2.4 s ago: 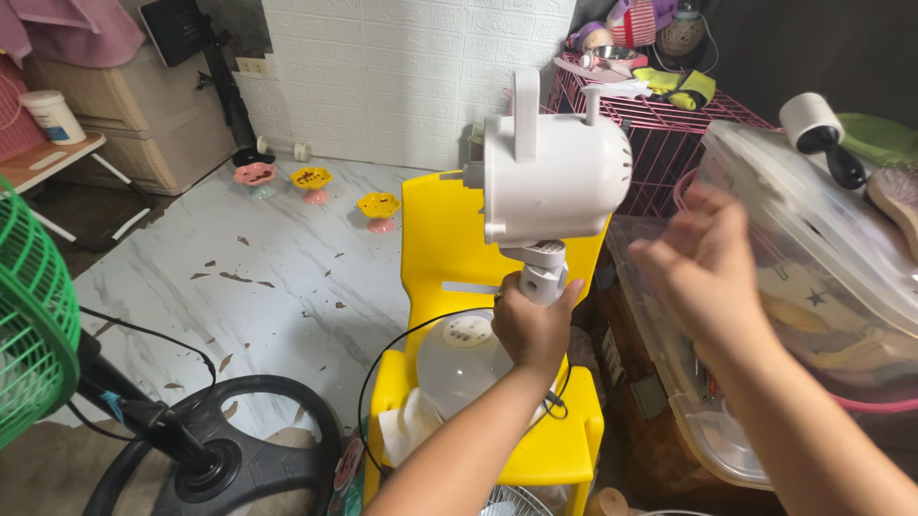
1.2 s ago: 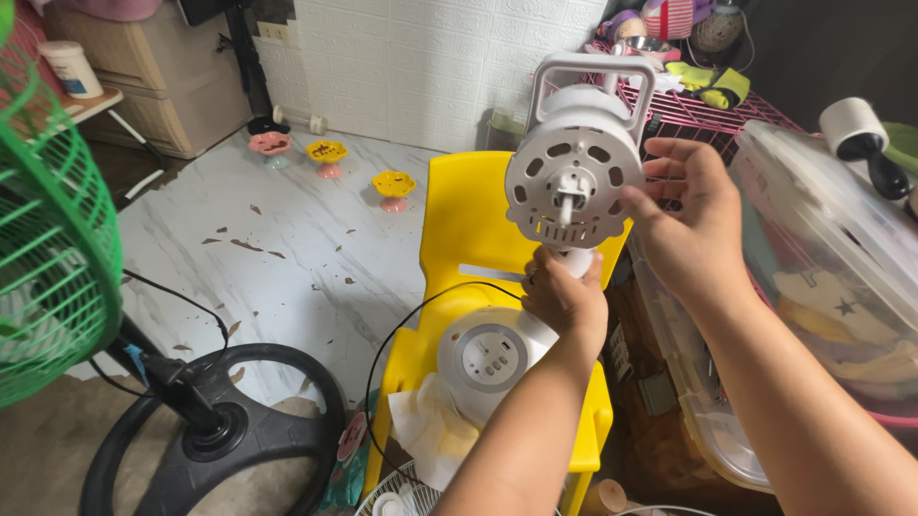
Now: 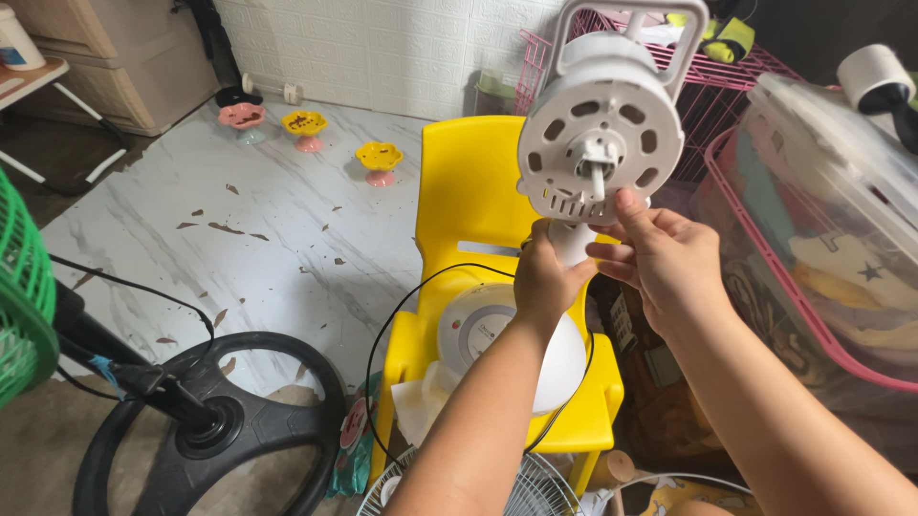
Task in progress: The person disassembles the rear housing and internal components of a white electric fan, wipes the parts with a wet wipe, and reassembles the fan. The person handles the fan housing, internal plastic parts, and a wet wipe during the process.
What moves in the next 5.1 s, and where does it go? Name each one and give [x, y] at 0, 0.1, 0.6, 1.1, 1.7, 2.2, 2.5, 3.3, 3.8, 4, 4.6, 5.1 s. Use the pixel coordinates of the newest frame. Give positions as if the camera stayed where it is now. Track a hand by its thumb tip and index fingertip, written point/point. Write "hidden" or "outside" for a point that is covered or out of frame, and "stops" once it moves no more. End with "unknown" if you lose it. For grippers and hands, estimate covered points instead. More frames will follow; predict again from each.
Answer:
left hand: [595, 260]/[561, 224] [594, 261]/[560, 225] [527, 203]/[500, 166] [564, 120]/[537, 103] [571, 122]/[533, 132] [570, 123]/[532, 134] [565, 124]/[532, 135] [560, 123]/[527, 136] [561, 122]/[530, 132] [556, 128]/[532, 128] [557, 127]/[535, 125] [560, 121]/[549, 99]
right hand: [632, 195]/[618, 219] [636, 193]/[628, 220] [640, 193]/[630, 222] [616, 207]/[646, 212] [597, 183]/[621, 208] [597, 189]/[628, 215] [600, 173]/[632, 222] [588, 189]/[622, 218] [571, 196]/[598, 241] [573, 200]/[620, 216] [673, 168]/[722, 127] [659, 160]/[676, 157]

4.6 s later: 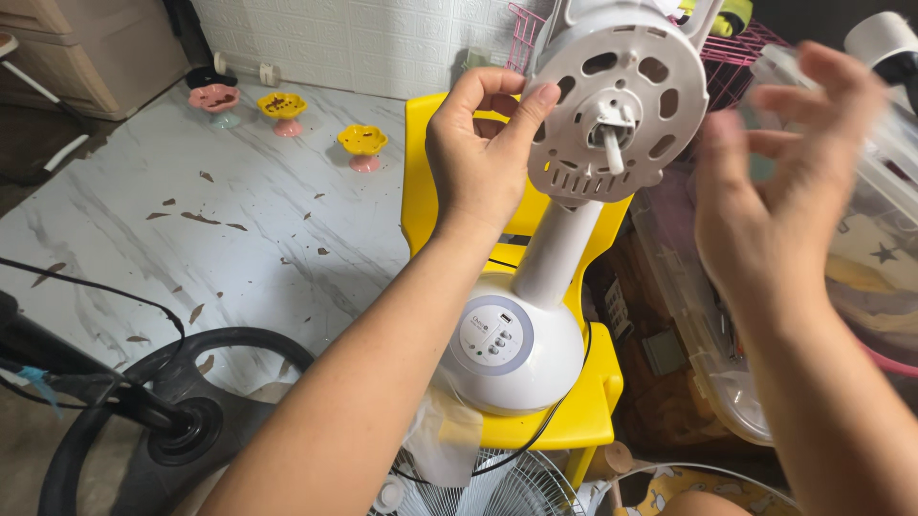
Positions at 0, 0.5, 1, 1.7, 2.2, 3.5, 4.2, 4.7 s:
left hand: [552, 92]/[527, 91] [556, 85]/[544, 58] [545, 85]/[530, 58] [544, 78]/[530, 41] [541, 96]/[524, 57] [546, 232]/[500, 170] [581, 190]/[536, 128] [561, 162]/[544, 131]
right hand: [684, 138]/[741, 89] [664, 132]/[683, 128] [659, 130]/[682, 115] [649, 124]/[678, 86] [649, 131]/[677, 87] [736, 149]/[731, 114] [664, 100]/[683, 90] [660, 100]/[674, 90]

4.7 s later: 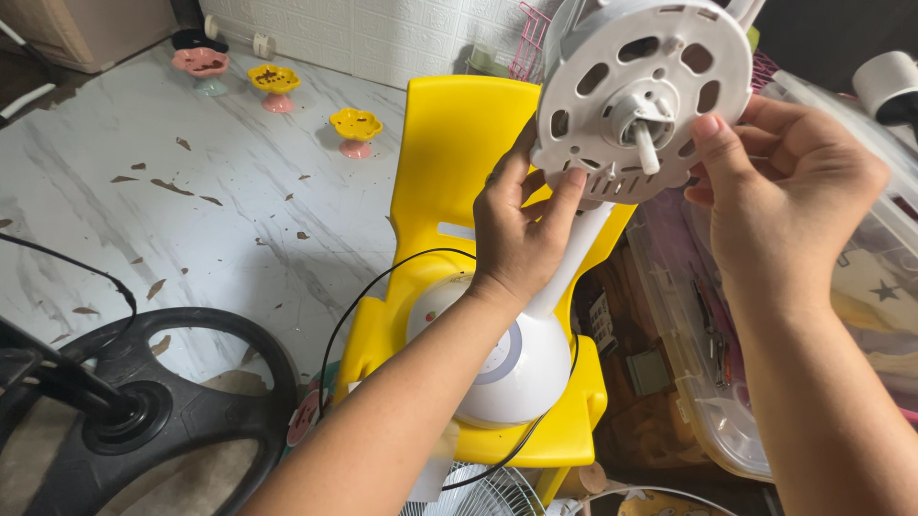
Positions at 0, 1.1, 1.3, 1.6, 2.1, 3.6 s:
white electric fan body: [600, 208] [562, 214] [559, 217] [557, 218] [564, 222] [577, 215]
left hand: [586, 170]/[568, 136] [573, 278]/[531, 199] [569, 279]/[532, 201] [567, 280]/[531, 204] [588, 284]/[534, 204] [570, 265]/[524, 219]
right hand: [706, 114]/[720, 106] [671, 274]/[684, 252] [673, 273]/[686, 250] [663, 258]/[675, 235] [659, 220]/[661, 199] [640, 210]/[651, 190]

